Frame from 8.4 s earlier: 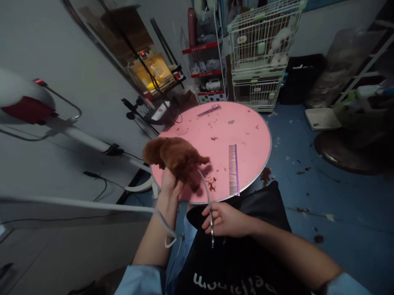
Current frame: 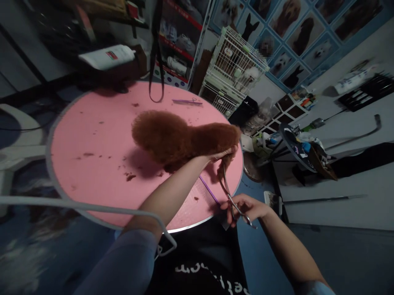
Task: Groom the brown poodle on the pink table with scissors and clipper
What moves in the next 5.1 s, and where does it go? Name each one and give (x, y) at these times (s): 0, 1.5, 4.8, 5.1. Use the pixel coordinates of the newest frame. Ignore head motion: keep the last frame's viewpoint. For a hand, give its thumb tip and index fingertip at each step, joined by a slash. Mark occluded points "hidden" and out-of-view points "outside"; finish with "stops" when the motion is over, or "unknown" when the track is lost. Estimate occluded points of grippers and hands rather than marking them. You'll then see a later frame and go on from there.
curved silver grooming scissors: (231, 199) (223, 201) (210, 204) (211, 206)
right hand: (243, 225)/(222, 212) (225, 220)/(215, 207) (194, 218)/(202, 207) (197, 223)/(203, 210)

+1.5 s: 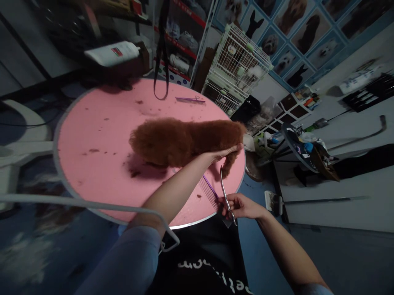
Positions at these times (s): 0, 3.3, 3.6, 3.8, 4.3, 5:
brown poodle: (187, 142) (184, 138) (184, 138) (185, 138) (189, 142) (182, 149)
curved silver grooming scissors: (226, 199) (213, 201) (214, 204) (217, 208) (224, 210) (254, 203)
left hand: (244, 145)/(239, 151) (246, 131)/(239, 138) unknown
right hand: (228, 218)/(217, 205) (197, 215)/(205, 204) (200, 219)/(206, 207) (204, 225)/(209, 211) (215, 229)/(217, 217) (233, 211)/(234, 216)

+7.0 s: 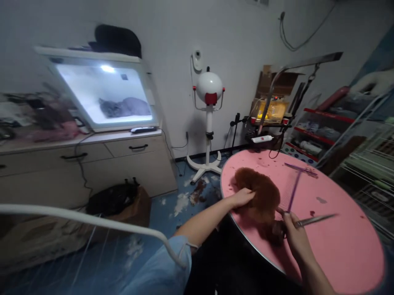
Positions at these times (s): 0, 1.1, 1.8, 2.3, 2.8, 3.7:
brown poodle: (260, 194) (257, 195) (258, 196) (257, 192) (257, 189) (257, 182)
curved silver grooming scissors: (310, 221) outside outside (324, 289) (259, 286) (252, 294)
purple metal comb: (294, 193) (263, 290) outside (305, 244) (301, 240) (301, 240)
left hand: (256, 195)/(251, 202) (266, 203)/(273, 208) (269, 206)/(278, 210) (269, 208)/(276, 211) unknown
right hand: (284, 216)/(278, 218) outside/(255, 285) outside (308, 290)/outside outside/(249, 284) outside/(243, 288)

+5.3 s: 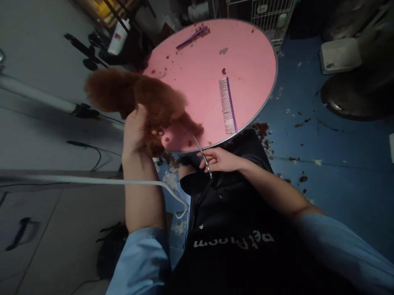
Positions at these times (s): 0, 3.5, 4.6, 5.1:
brown poodle: (143, 98) (137, 96) (130, 81) (136, 82)
curved silver grooming scissors: (204, 158) (200, 161) (225, 129) (226, 125)
purple metal comb: (228, 105) (228, 105) (210, 112) (206, 118)
left hand: (133, 95)/(156, 107) (139, 89)/(158, 102) (119, 96)/(138, 82) unknown
right hand: (206, 173)/(195, 160) (199, 177)/(196, 166) (226, 133)/(226, 138) (212, 136)/(215, 140)

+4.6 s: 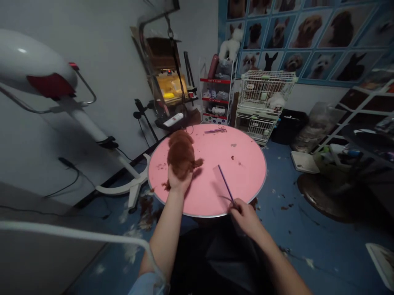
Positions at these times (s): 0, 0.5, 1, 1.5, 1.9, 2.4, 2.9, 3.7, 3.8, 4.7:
brown poodle: (181, 154) (184, 155) (187, 156) (190, 157) (186, 159) (184, 159) (182, 160) (185, 154) (186, 155) (194, 153)
curved silver grooming scissors: (231, 202) (234, 200) (217, 202) (239, 196) (206, 219) (203, 220) (210, 223) (229, 187) (227, 200) (219, 261)
purple metal comb: (223, 185) (220, 190) (205, 204) (226, 198) (227, 184) (227, 184) (227, 184) (231, 173) (222, 178) (217, 216)
right hand: (232, 207)/(231, 211) (222, 207)/(222, 210) (206, 208)/(207, 215) (225, 200)/(226, 213) (198, 241)/(199, 229) (200, 242)/(197, 230) (210, 240)/(205, 227) (233, 194)/(235, 194) (231, 200)/(230, 201) (227, 241)/(224, 246)

